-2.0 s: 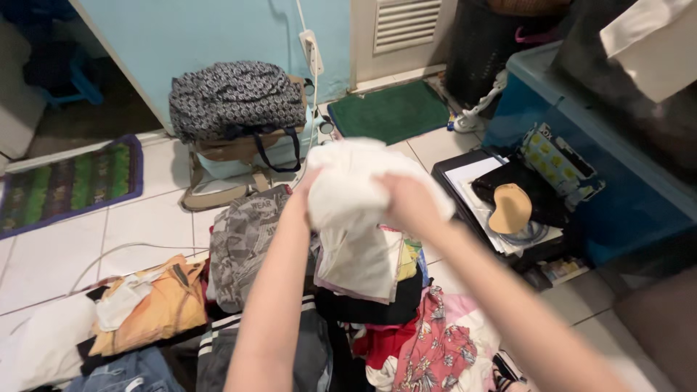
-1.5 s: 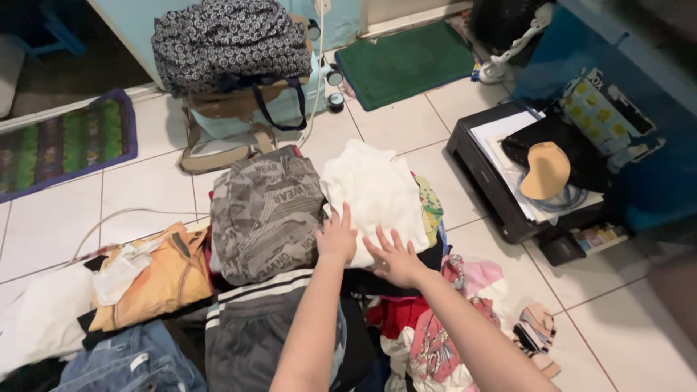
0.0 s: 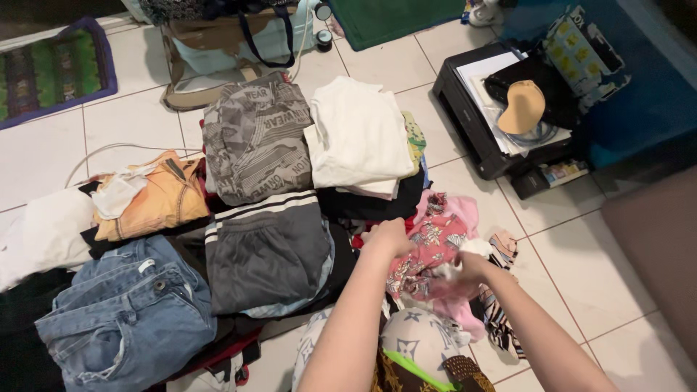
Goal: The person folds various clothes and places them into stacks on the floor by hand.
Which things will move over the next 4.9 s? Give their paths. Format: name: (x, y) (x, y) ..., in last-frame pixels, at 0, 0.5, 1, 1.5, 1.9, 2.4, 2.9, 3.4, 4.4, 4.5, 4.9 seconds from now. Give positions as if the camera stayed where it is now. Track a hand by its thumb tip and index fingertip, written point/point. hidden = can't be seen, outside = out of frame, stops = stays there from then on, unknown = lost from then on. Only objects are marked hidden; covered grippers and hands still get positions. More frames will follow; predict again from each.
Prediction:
pink floral garment: (433, 250) (432, 252) (442, 232) (484, 328) outside hidden outside (397, 343) (368, 274) (369, 278) (399, 141)
left hand: (415, 250)/(400, 230) (421, 249)/(404, 227) (432, 244)/(405, 190) (406, 219)/(414, 209) (303, 149)/(311, 158) (217, 146)/(255, 173) (316, 281)/(331, 273) (260, 232)/(247, 198) (348, 209)/(352, 202) (342, 205)/(347, 199) (345, 102)/(341, 99)
right hand: (452, 278)/(455, 271) (445, 247)/(445, 257) (462, 217)/(453, 203) (483, 218)/(473, 196) (515, 237)/(519, 235) (519, 311)/(537, 317) (585, 178)/(558, 186) (514, 189)/(517, 166) (411, 237)/(412, 214) (423, 248)/(429, 218) (449, 80)/(448, 46)

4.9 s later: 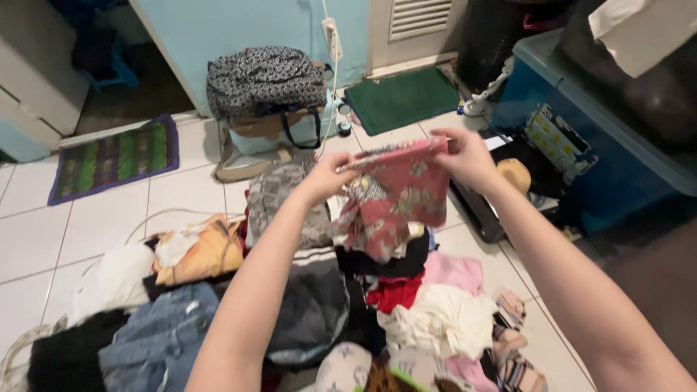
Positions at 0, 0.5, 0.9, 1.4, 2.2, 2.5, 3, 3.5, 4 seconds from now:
pink floral garment: (394, 196) (373, 178) (370, 188) stops
red and white shirt: (394, 292) (394, 292) (394, 292) (394, 292) (417, 285) (418, 312) (459, 246) (415, 273) (376, 320)
cream garment: (441, 321) (441, 321) (441, 321) (443, 321) (456, 343) stops
left hand: (359, 173)/(356, 172) (346, 202)/(349, 200) (376, 235)/(362, 214) (402, 261)/(382, 233) (398, 260)/(380, 234) (405, 257)/(389, 242) (438, 275)/(430, 243) (348, 225)/(354, 210) (281, 252)/(305, 242)
right hand: (430, 157)/(428, 136) (412, 217)/(397, 204) (421, 245)/(420, 236) (449, 343)/(446, 330) (407, 285)/(409, 289) (432, 310)/(427, 304) (478, 235)/(464, 230) (496, 244)/(489, 229) (495, 311)/(484, 301)

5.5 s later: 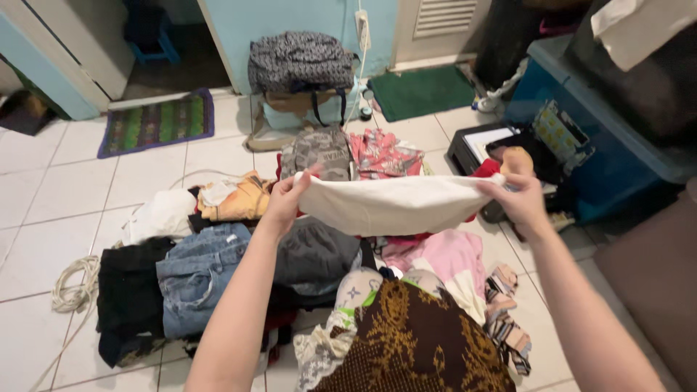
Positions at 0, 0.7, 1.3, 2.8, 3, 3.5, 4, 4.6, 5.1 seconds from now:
red and white shirt: (394, 204) (389, 200) (394, 153) stops
light pink sweatshirt: (446, 256) (446, 256) (446, 256) (441, 270) (443, 261) (495, 215) (418, 193) (362, 188) (354, 186)
cream garment: (463, 296) (463, 296) (463, 296) (463, 296) (463, 296) (463, 296) (463, 296) (463, 296) (442, 291)
black strappy top: hidden hidden hidden hidden hidden (454, 285) (454, 285) (454, 285) (453, 261)
peach and black striped garment: (504, 321) (504, 321) (504, 321) (504, 321) (504, 321) (504, 321) (504, 321) (504, 321) (498, 300)
lavender garment: hidden hidden hidden hidden hidden hidden hidden (436, 262) (441, 249)
left hand: (308, 177)/(316, 178) (389, 193)/(383, 173) (371, 134)/(368, 107) (406, 239)/(395, 218) (406, 249)/(400, 230) (442, 241)/(425, 195) (420, 185)/(393, 178) (374, 210)/(354, 215) (373, 212)/(355, 215)
right hand: (482, 184)/(486, 181) (401, 190)/(400, 165) (435, 140)/(434, 131) (441, 306)/(453, 301) (455, 272)/(466, 260) (533, 139)/(514, 145) (462, 154)/(447, 158) (432, 304)/(461, 284) (459, 280)/(471, 261)

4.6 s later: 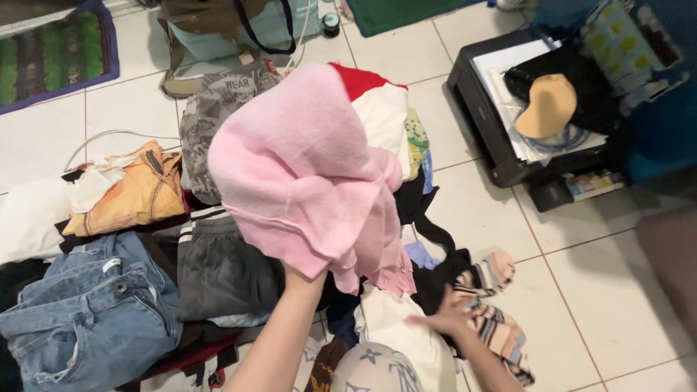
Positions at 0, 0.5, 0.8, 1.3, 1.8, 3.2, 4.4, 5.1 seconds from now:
light pink sweatshirt: (305, 174) (291, 175) (297, 172) (422, 229) (409, 302) stops
cream garment: (397, 321) (423, 311) (486, 284) (617, 261) (347, 306) (353, 300) stops
black strappy top: (438, 272) (445, 247) (505, 226) outside (374, 223) (337, 246) (267, 282) outside
peach and black striped garment: (492, 310) (499, 292) hidden hidden hidden hidden (382, 240) (382, 240)
lavender garment: (420, 256) (429, 237) (454, 225) (637, 97) (353, 206) (326, 254) stops
left hand: (320, 216)/(299, 213) (316, 223)/(298, 216) (319, 212)/(301, 202) (396, 233)/(384, 198) (337, 220)/(341, 208) (310, 223)/(301, 203) outside/(24, 191) (197, 389)/(248, 368)
right hand: (412, 316)/(452, 284) (449, 281)/(467, 253) (521, 260)/(536, 248) (569, 279)/(594, 264) (387, 252)/(400, 207) (360, 202)/(333, 173) (586, 249)/(539, 204) (402, 330)/(369, 335)

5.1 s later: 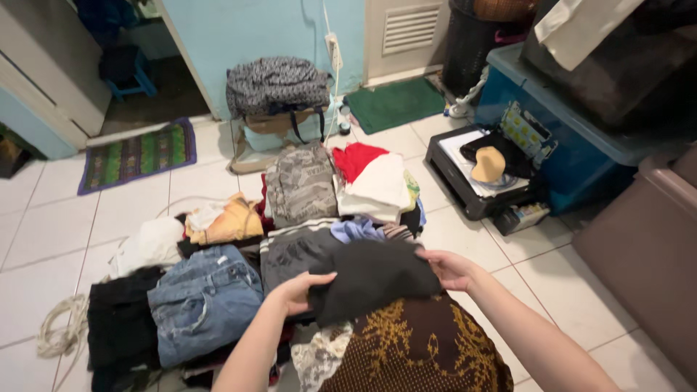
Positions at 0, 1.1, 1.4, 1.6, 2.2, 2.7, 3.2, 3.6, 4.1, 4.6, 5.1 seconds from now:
black strappy top: (372, 278) (384, 186) (375, 200) (373, 194) (381, 107) (364, 143) (361, 159) stops
peach and black striped garment: (397, 232) (397, 232) (397, 232) (397, 232) (397, 232) (397, 232) (397, 232) (391, 233) (383, 213) (367, 219) (377, 220)
lavender garment: (355, 230) (355, 230) (355, 230) (355, 230) (355, 230) (355, 230) (355, 230) (354, 212) (403, 259) stops
left hand: (327, 262)/(343, 269) (326, 183)/(325, 177) (389, 186)/(377, 167) (384, 167)/(378, 155) (368, 83)/(365, 80) (357, 132)/(355, 114) (365, 190)/(356, 161) (382, 234)/(366, 205) (378, 236)/(370, 224) (347, 209)/(359, 165) (338, 205)/(342, 162)
right hand: (425, 239)/(407, 250) (451, 157)/(442, 150) (403, 162)/(397, 158) (390, 165)/(387, 151) (392, 96)/(396, 83) (384, 139)/(393, 126) (382, 197)/(391, 184) (397, 247)/(402, 239) (398, 214)/(397, 203) (377, 224)/(373, 210) (420, 194)/(412, 183)

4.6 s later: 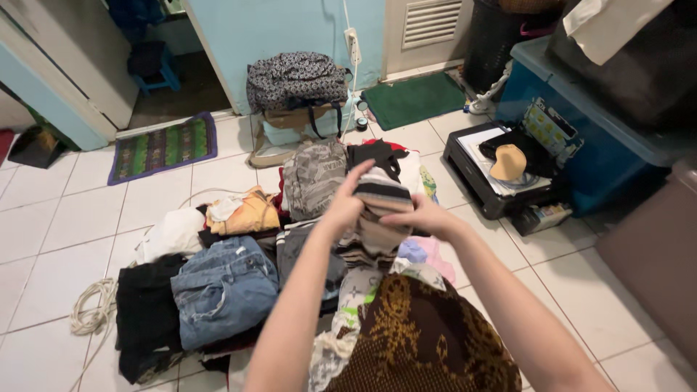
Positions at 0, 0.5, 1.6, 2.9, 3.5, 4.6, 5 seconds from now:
peach and black striped garment: (379, 216) (389, 217) (393, 254) (397, 206) (387, 107) (374, 173) (374, 173)
lavender garment: (412, 250) (412, 250) (412, 250) (412, 250) (412, 250) (388, 239) (399, 212)
left hand: (360, 206)/(372, 163) (351, 202)/(355, 160) (376, 266)/(363, 244) (368, 183)/(358, 169) (357, 125)/(357, 118) (378, 252)/(377, 238) (401, 231)/(379, 195)
right hand: (388, 221)/(385, 207) (430, 193)/(423, 182) (406, 259)/(401, 244) (443, 172)/(446, 165) (423, 122)/(426, 116) (401, 236)/(405, 229) (411, 191)/(408, 194)

